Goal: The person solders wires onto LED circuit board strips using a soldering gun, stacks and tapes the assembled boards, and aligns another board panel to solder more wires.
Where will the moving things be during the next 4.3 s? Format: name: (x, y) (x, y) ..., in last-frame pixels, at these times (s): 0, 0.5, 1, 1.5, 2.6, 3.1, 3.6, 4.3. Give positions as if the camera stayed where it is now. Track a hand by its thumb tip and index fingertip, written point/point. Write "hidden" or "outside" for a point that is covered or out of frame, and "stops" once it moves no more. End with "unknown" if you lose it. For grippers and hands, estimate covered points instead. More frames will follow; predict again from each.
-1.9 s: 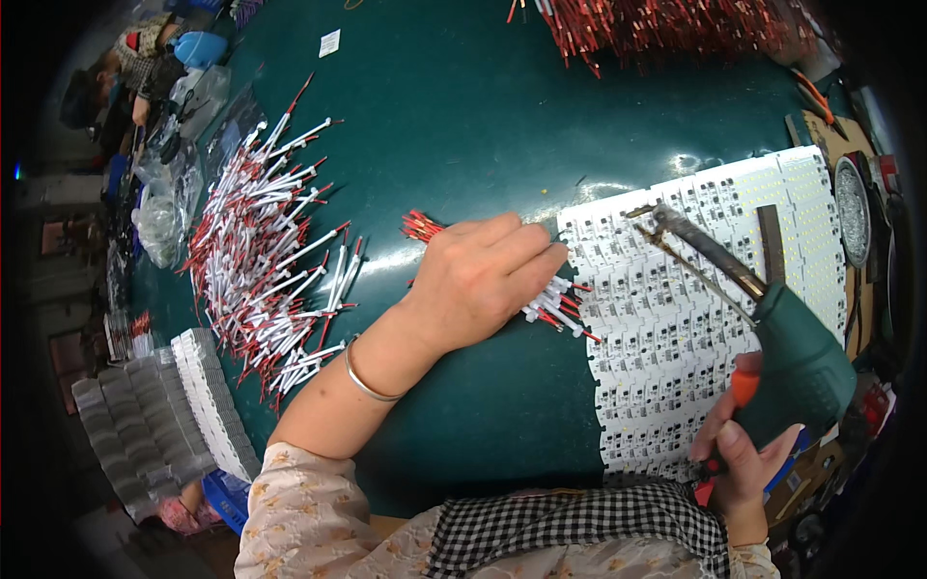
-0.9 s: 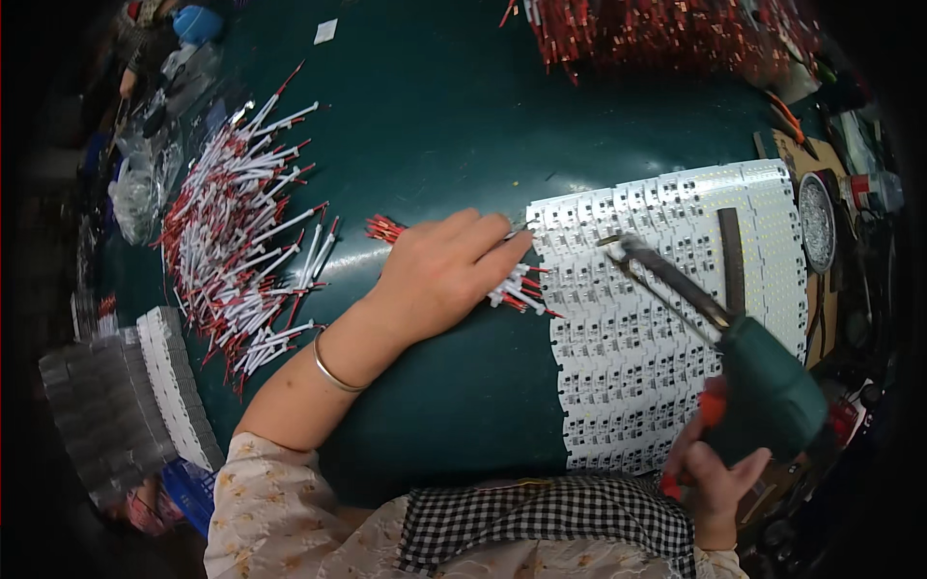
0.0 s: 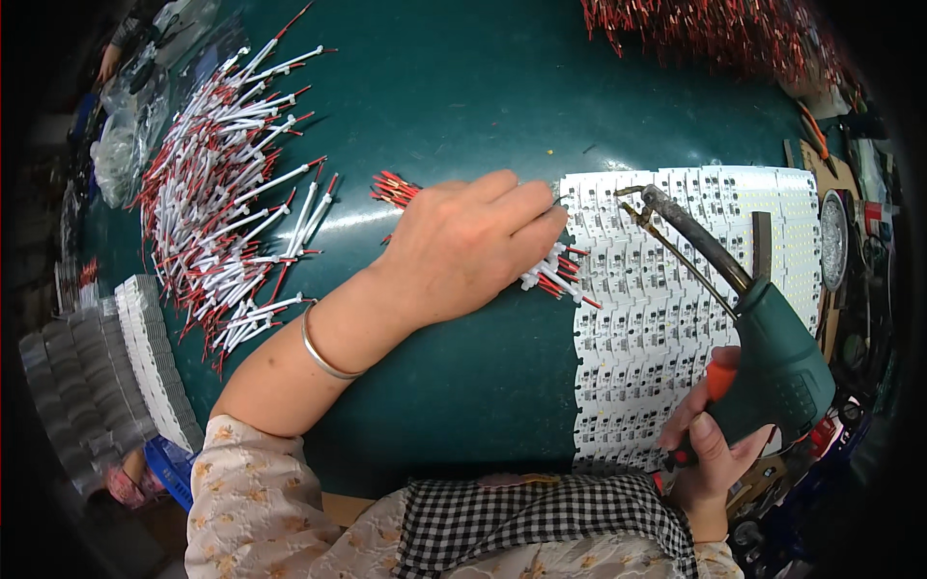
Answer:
green soldering gun: (775, 352) (829, 348) (806, 335) (793, 324) (747, 324) (789, 337) (759, 354) (735, 358)
handful of red and white wires: (492, 239) (491, 217) (529, 237) (511, 235) hidden (514, 235) (511, 224) (509, 227)
left hand: (524, 235)/(554, 217) (515, 200)/(510, 171) (529, 227)/(566, 209) (520, 229)/(568, 207) unknown
right hand: (695, 413)/(717, 353) (765, 421)/(774, 346) (753, 402)/(761, 333) (740, 393)/(746, 329) (685, 392)/(700, 345) (732, 396)/(737, 342) (694, 416)/(708, 362) (661, 427)/(686, 372)

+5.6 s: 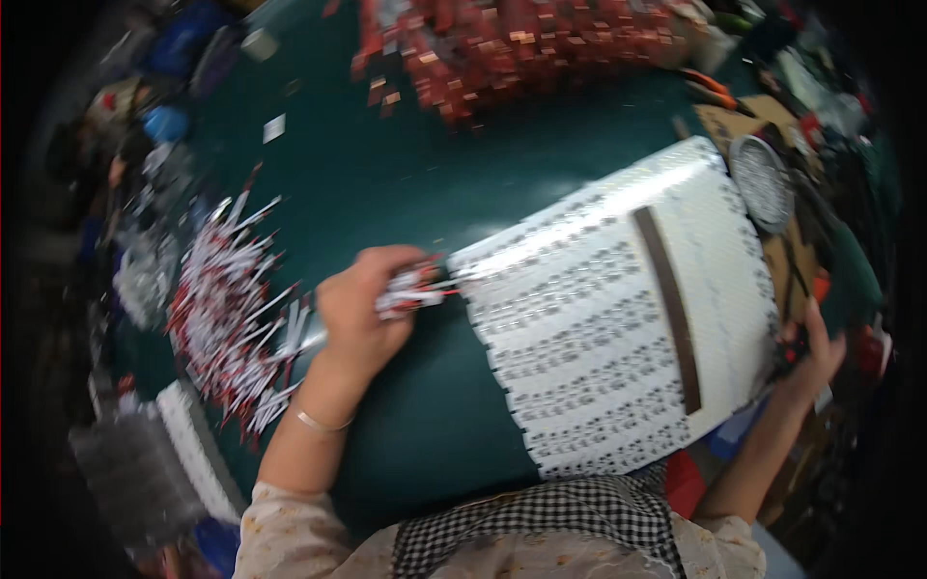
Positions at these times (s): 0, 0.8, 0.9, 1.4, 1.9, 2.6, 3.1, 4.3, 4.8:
green soldering gun: (844, 278) (709, 314) (703, 309) (668, 304) (678, 307) (687, 338) (667, 345) (772, 298) (772, 308)
handful of red and white wires: (403, 294) (439, 308) (440, 307) (442, 306) (441, 306) (434, 301) (435, 301) (285, 256) (285, 239)
left hand: (414, 268)/(414, 250) (455, 301)/(472, 273) (453, 301)/(474, 271) (452, 303)/(476, 268) (450, 304)/(477, 268) (452, 298)/(479, 273) (453, 297)/(478, 275) (348, 225)/(336, 216) (318, 212)/(313, 210)
right hand: (810, 297)/(819, 275) (648, 396)/(671, 329) (643, 392)/(668, 326) (611, 384)/(633, 339) (612, 384)/(636, 347) (630, 411)/(649, 355) (612, 426)/(626, 369) (710, 385)/(724, 315) (718, 391)/(728, 317)

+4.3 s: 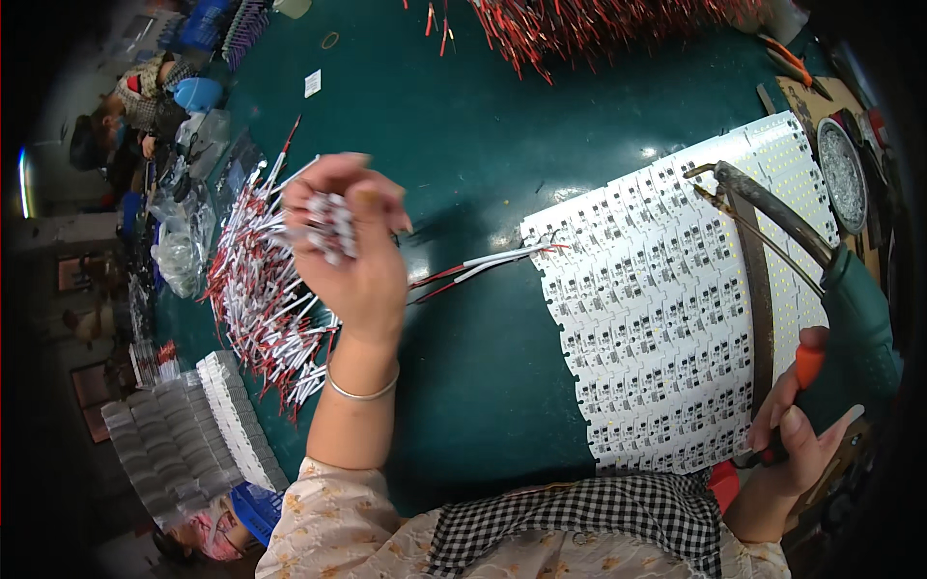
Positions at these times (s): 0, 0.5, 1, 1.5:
green soldering gun: (857, 321) (855, 331) (827, 328) (787, 312)
handful of red and white wires: (327, 224) (327, 203) (523, 290) (538, 268)
left hand: (406, 186)/(390, 175) (367, 170)/(362, 168) (537, 263)/(566, 240) (533, 256)/(568, 230)
right hand: (790, 408)/(808, 326) (795, 415)/(810, 328) (770, 410)/(787, 331) (727, 400)/(748, 326)

